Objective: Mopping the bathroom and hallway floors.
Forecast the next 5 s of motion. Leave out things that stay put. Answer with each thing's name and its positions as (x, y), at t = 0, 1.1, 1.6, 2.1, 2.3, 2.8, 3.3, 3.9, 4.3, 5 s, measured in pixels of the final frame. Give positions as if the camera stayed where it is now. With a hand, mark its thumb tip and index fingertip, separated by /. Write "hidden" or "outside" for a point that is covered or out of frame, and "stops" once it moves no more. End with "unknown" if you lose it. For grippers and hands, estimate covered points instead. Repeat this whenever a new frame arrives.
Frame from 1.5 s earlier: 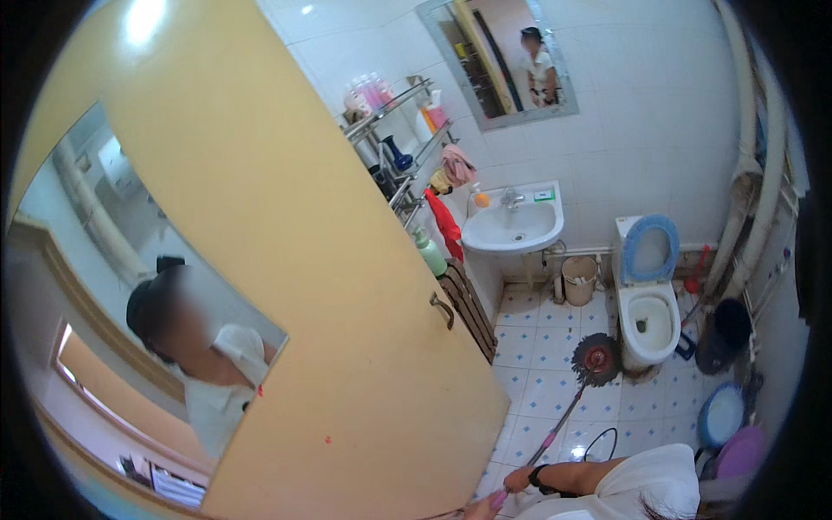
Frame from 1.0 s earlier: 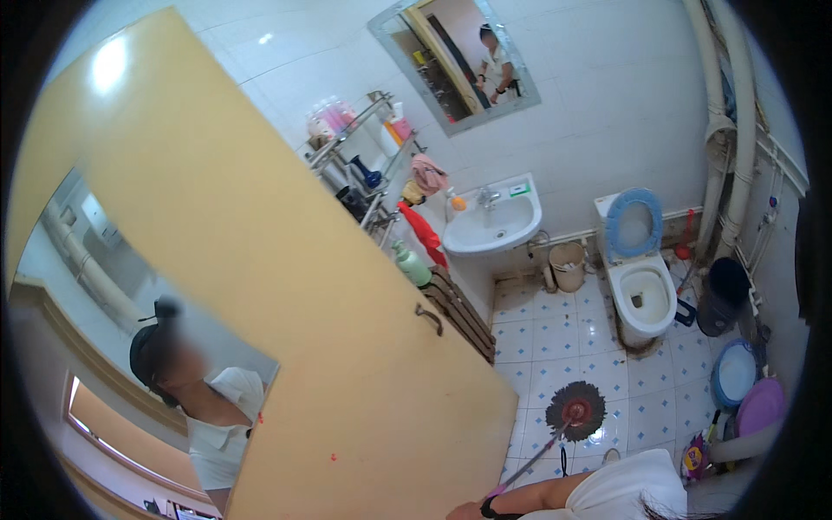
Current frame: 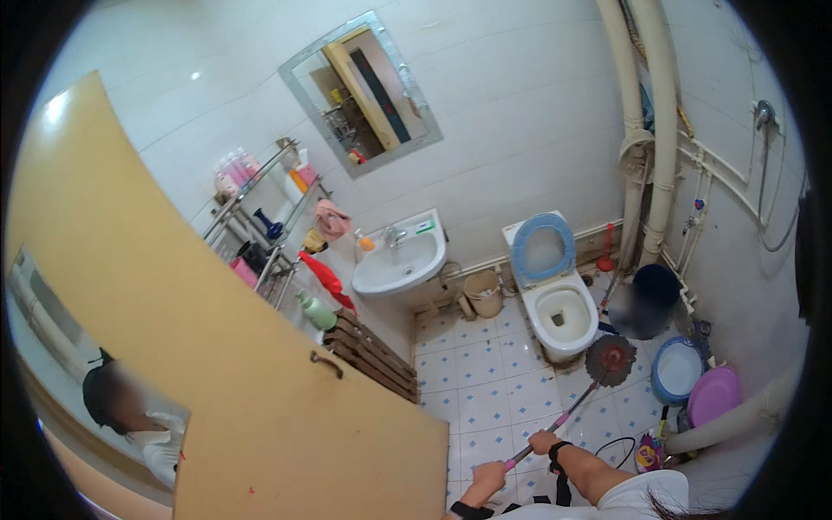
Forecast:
spin mop with pink and steel handle: (562, 420) (458, 464) (483, 421) (437, 498) outside (445, 450) (460, 442) (427, 492) (462, 436) (462, 478)
left hand: (499, 475)/(499, 472) outside (467, 472)/(469, 471) outside outside (433, 487)/(432, 487) (446, 496)/(445, 494) outside (448, 477)/(448, 477) outside
right hand: (534, 449)/(533, 447) (455, 504)/(454, 501) (470, 470)/(471, 465) outside outside (441, 485)/(438, 481) (456, 484)/(454, 479) outside (454, 475)/(454, 469) outside

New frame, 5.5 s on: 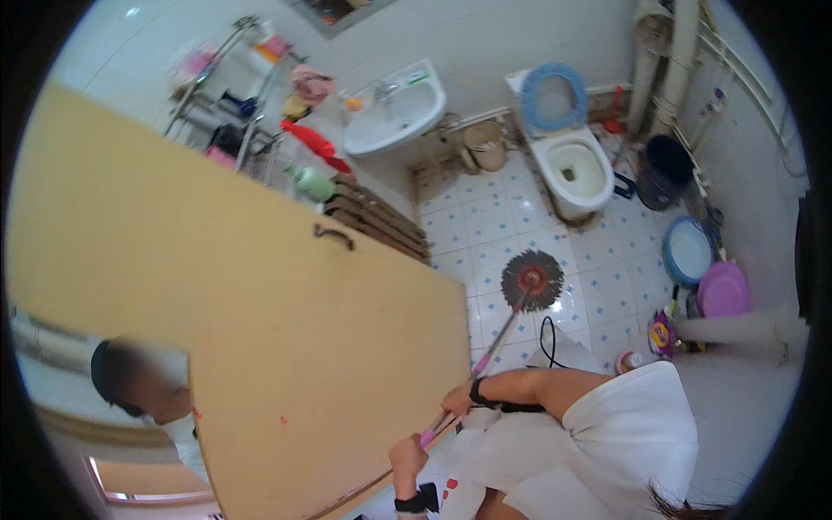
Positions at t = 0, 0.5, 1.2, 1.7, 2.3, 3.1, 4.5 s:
spin mop with pink and steel handle: (485, 360) (559, 268) (505, 414) (489, 443) (568, 412) (445, 489) (386, 513)
left hand: (420, 447)/(420, 440) (487, 329)/(489, 324) (431, 494)/(428, 490) (403, 512)/(404, 509) (492, 483)/(493, 479) outside outside
right hand: (456, 416)/(450, 413) (514, 315)/(515, 310) (469, 469)/(472, 459) (445, 482)/(446, 478) (525, 445)/(527, 441) (409, 507)/(411, 503) (346, 519)/(351, 515)

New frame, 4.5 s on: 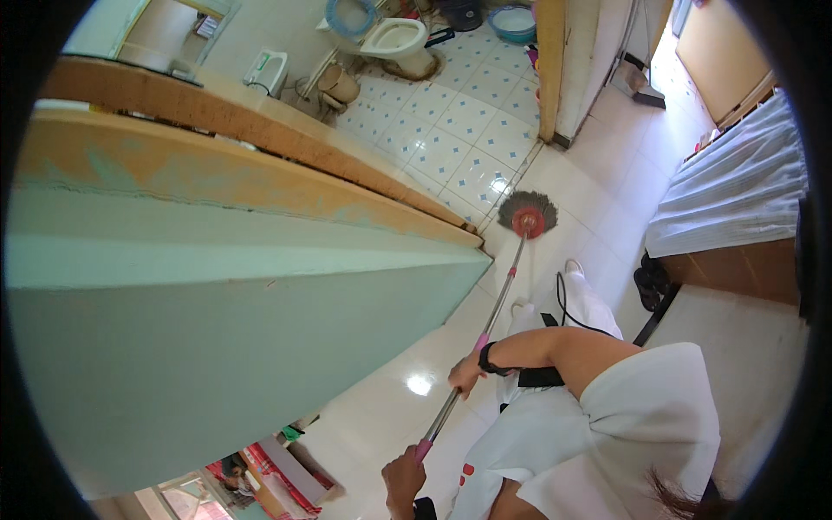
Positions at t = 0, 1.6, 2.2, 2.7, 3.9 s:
spin mop with pink and steel handle: (489, 328) (490, 343) (509, 309) (615, 245) (452, 408)
left hand: (422, 463)/(419, 450) (383, 425)/(386, 419) (421, 415)/(419, 413) (568, 331)/(568, 321) (383, 512)/(381, 504)
right hand: (466, 398)/(467, 391) (439, 379)/(443, 373) (467, 357)/(464, 354) (587, 274)/(586, 271) (429, 454)/(425, 454)

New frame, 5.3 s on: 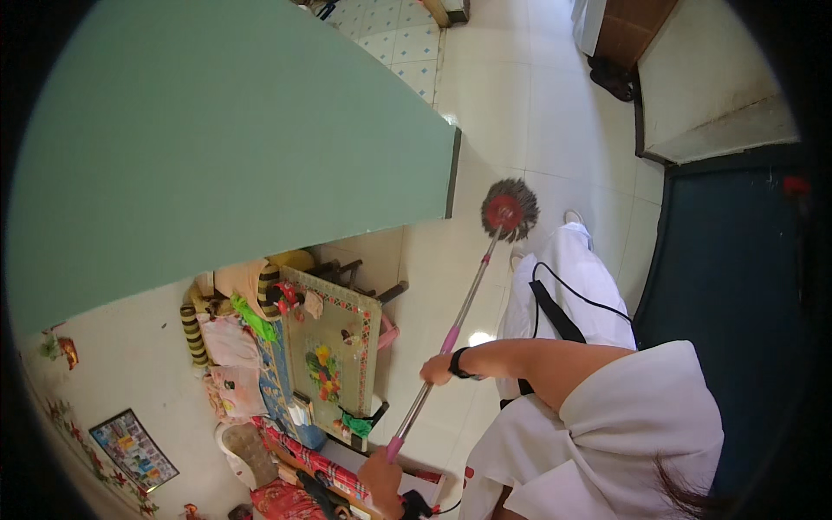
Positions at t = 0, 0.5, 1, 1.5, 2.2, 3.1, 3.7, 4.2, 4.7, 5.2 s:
spin mop with pink and steel handle: (456, 330) (474, 316) (618, 252) (506, 313) (476, 323) (565, 311) (459, 329) (490, 351) (595, 356) (521, 358)
left hand: (392, 455)/(390, 451) (378, 450)/(375, 437) (539, 349)/(540, 339) (412, 398)/(415, 395) (378, 431)/(380, 421) (456, 373)/(461, 368) (384, 428)/(384, 426) (409, 461)/(404, 451) (493, 416)/(496, 408) (407, 406)/(408, 401)
right hand: (440, 374)/(439, 374) (440, 368)/(439, 368) (585, 288)/(584, 285) (480, 340)/(481, 335) (440, 362)/(439, 358) (526, 329)/(527, 325) (439, 358)/(439, 355) (454, 382)/(453, 379) (546, 364)/(547, 360) (479, 362)/(478, 358)

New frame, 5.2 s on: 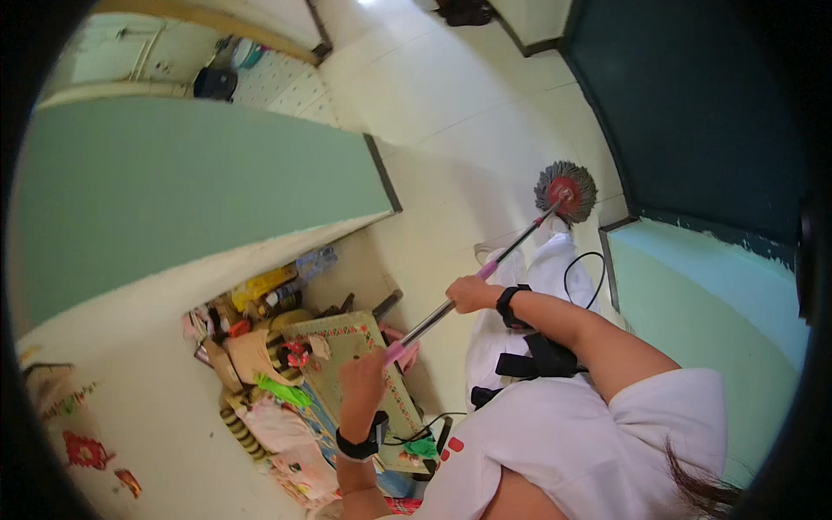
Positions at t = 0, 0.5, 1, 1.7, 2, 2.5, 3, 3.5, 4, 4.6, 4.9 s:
spin mop with pink and steel handle: (489, 269) (411, 345) (388, 198) (413, 219) (462, 353) (411, 354) (409, 266) (407, 102) (475, 193) (472, 147) (456, 81)
left hand: (384, 369)/(379, 363) (375, 482)/(372, 479) (407, 322)/(397, 313) (422, 361)/(416, 353) (479, 497)/(475, 494) (450, 479)/(445, 476) (406, 419)/(402, 413) (433, 196)/(425, 191) (462, 340)/(458, 331) (449, 283)/(444, 279) (399, 173)/(396, 162)
right hand: (460, 304)/(459, 301) (407, 396)/(408, 392) (400, 244)/(398, 243) (429, 266)/(428, 265) (480, 401)/(480, 400) (438, 392)/(437, 389) (423, 318)/(423, 320) (427, 141)/(426, 139) (486, 243)/(484, 241) (481, 195)/(480, 195) (461, 128)/(461, 128)

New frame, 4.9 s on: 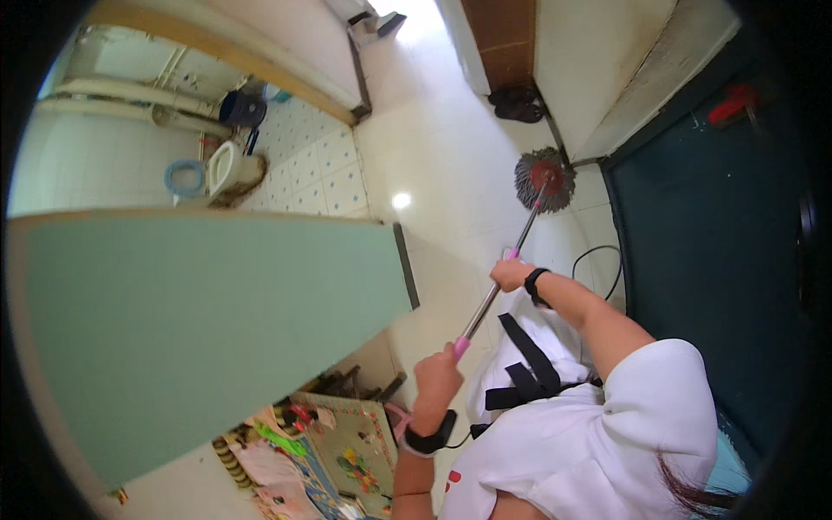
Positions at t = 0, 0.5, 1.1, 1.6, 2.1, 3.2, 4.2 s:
spin mop with pink and steel handle: (515, 252) (530, 238) (493, 279) (422, 144) (336, 121) (360, 27) (334, 65)
left hand: (450, 365)/(449, 353) (393, 253)/(408, 246) (460, 251)/(460, 253) (319, 116)/(325, 115) (252, 192)/(253, 189) (329, 66)/(328, 63) (321, 94)/(313, 102)
right hand: (504, 286)/(503, 283) (488, 255)/(488, 250) (503, 292)/(503, 294) (417, 171)/(417, 173) (333, 165)/(333, 164) (356, 60)/(358, 60) (341, 102)/(342, 102)

